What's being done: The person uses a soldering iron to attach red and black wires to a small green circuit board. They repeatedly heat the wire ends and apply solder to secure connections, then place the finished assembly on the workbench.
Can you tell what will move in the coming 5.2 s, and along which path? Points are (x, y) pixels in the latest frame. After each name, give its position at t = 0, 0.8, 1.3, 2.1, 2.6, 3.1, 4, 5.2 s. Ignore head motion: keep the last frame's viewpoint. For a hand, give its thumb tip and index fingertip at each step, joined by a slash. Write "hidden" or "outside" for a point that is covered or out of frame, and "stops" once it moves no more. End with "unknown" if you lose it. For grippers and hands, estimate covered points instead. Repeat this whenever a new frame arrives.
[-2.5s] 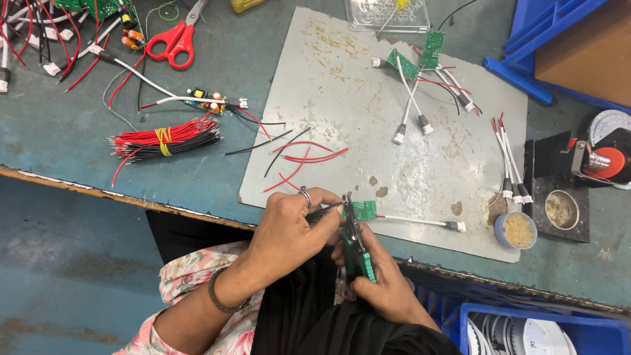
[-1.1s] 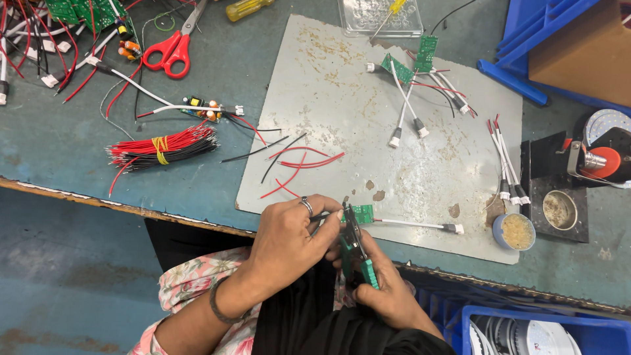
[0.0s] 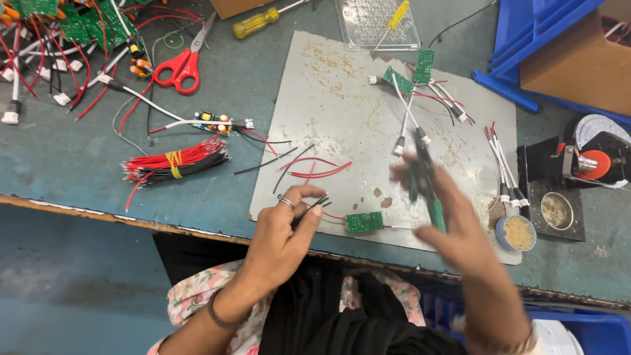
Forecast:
green-handled wire stripper: (424, 182) (323, 92) stops
small blue flux cup: (517, 233) (517, 233) (517, 233) (517, 233) (517, 233) (532, 232) (460, 244) (445, 244)
bunch of short black wires: (315, 205) (292, 202) (387, 167) (383, 182) (375, 179) stops
short black wire: hidden hidden hidden (385, 171) (382, 159) (395, 202) (426, 238) (421, 236)
left hand: (316, 209)/(320, 198) (293, 207)/(292, 199) (379, 171)/(370, 170) (384, 173)/(381, 171) (375, 163)/(374, 158) (388, 203)/(384, 201) (421, 245)/(417, 239) (415, 241)/(410, 234)
right hand: (414, 232)/(407, 152) (359, 119)/(359, 70) (423, 233)/(425, 224) (425, 234)/(430, 230) (481, 236)/(551, 242) (499, 233)/(593, 231) (424, 253)/(508, 259) (419, 260)/(500, 252)

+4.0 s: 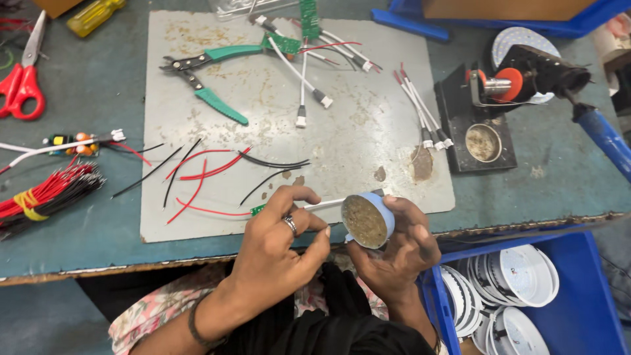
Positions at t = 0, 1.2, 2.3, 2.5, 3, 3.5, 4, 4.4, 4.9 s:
small blue flux cup: (368, 220) (354, 223) (362, 223) (363, 223) (357, 223) (354, 228) (456, 176) (413, 150) (408, 157)
short black wire: (328, 225) (323, 223) (321, 220) (320, 220) (315, 218) (312, 216) (271, 224) (271, 223) (261, 220)
left hand: (325, 234)/(317, 229) (317, 231)/(310, 225) (313, 225)/(310, 218) (311, 225)/(309, 218) (306, 220)/(301, 218) (304, 218)/(300, 218) (283, 224)/(281, 220) (265, 226)/(261, 223) (249, 224)/(246, 225)
right hand: (346, 233)/(414, 227) (343, 242)/(411, 218) (347, 241)/(424, 204) (349, 240)/(426, 202) (345, 242)/(417, 206) (346, 247)/(412, 213) (435, 187)/(513, 167) (396, 169)/(456, 129) (621, 170)/(628, 167)

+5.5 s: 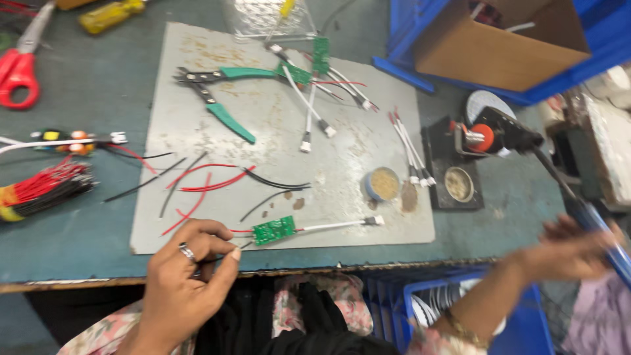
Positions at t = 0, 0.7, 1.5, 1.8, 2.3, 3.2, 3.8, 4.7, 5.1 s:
blue soldering iron: (587, 215) (515, 212) (487, 205) (499, 222) (436, 224) outside (164, 288) (162, 290) (167, 295)
short black wire: (244, 247) (260, 252) (262, 251) (264, 250) (265, 251) (256, 262) hidden hidden hidden
left hand: (233, 253)/(226, 254) (252, 256)/(247, 256) (253, 258)/(248, 256) (256, 257)/(249, 253) (258, 257)/(252, 251) (250, 270)/(247, 265) (250, 272)/(244, 265) stops
right hand: (606, 236)/(606, 227) (517, 222)/(514, 226) (509, 214)/(507, 217) (552, 233)/(545, 237) (526, 234)/(511, 235) (427, 227)/(438, 227) (369, 233)/(374, 233) stops

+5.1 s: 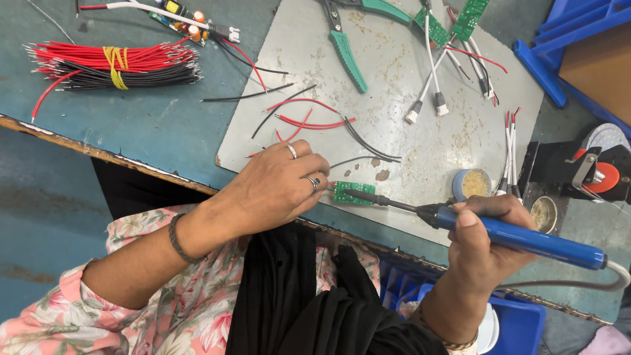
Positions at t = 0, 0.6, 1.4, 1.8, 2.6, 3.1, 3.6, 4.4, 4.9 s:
blue soldering iron: (449, 218) (454, 220) (439, 223) (436, 222) (445, 223) (495, 229) (506, 225) (514, 234) (475, 213)
green circuit board with white cable: (354, 193) (350, 195) (351, 195) (352, 194) (351, 194) (350, 193) (349, 193) (309, 163) (46, 42)
left hand: (325, 193)/(318, 186) (321, 200)/(319, 192) (325, 200)/(319, 199) (325, 199)/(319, 198) (326, 197)/(320, 197) (323, 199)/(317, 198) (326, 198)/(320, 198) (277, 174)/(270, 167) outside/(2, 96)
right hand: (467, 212)/(467, 215) (475, 215)/(471, 218) (457, 218)/(455, 220) (453, 216)/(452, 218) (466, 219)/(465, 221) (519, 250)/(525, 231) (508, 249)/(518, 227) (517, 253)/(526, 233) (474, 228)/(490, 203)

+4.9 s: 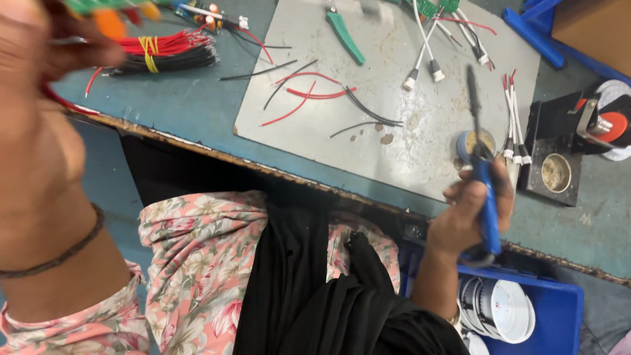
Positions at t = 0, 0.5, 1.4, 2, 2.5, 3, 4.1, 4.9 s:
blue soldering iron: (483, 173) (446, 124) (440, 141) (481, 169) (487, 172) (504, 199) (502, 197) (410, 142)
green circuit board with white cable: (424, 7) (424, 7) (424, 7) (424, 7) outside (371, 142) (358, 140) (376, 150)
right hand: (482, 184)/(498, 163) (437, 136)/(457, 117) (434, 156)/(449, 142) (461, 189)/(486, 175) (472, 194)/(493, 179) (495, 219)/(508, 209) (492, 220)/(507, 207) (365, 168)/(402, 146)

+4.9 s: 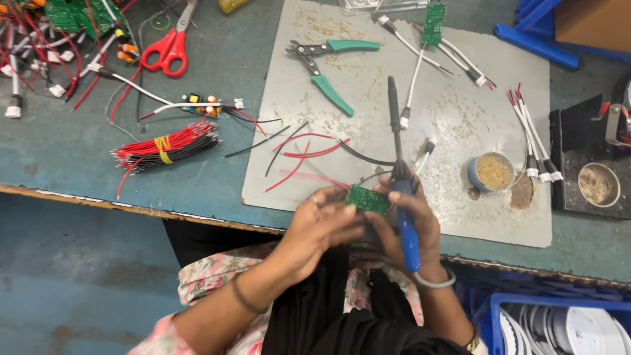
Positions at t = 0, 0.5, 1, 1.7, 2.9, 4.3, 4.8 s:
blue soldering iron: (402, 185) (402, 186) (403, 183) (529, 236) outside (450, 238) (448, 235)
green circuit board with white cable: (368, 199) (371, 206) (372, 206) (377, 213) (385, 214) (367, 219) (368, 219)
left hand: (347, 212)/(343, 196) (346, 205)/(344, 194) (341, 202)/(337, 202) (352, 215)/(347, 212) (356, 218)/(350, 213) (339, 222)/(336, 217) (340, 222)/(337, 218)
right hand: (366, 216)/(392, 193) (372, 220)/(391, 188) (375, 220)/(393, 187) (521, 260)/(548, 235) outside (464, 230)/(463, 231) (463, 226)/(464, 226)

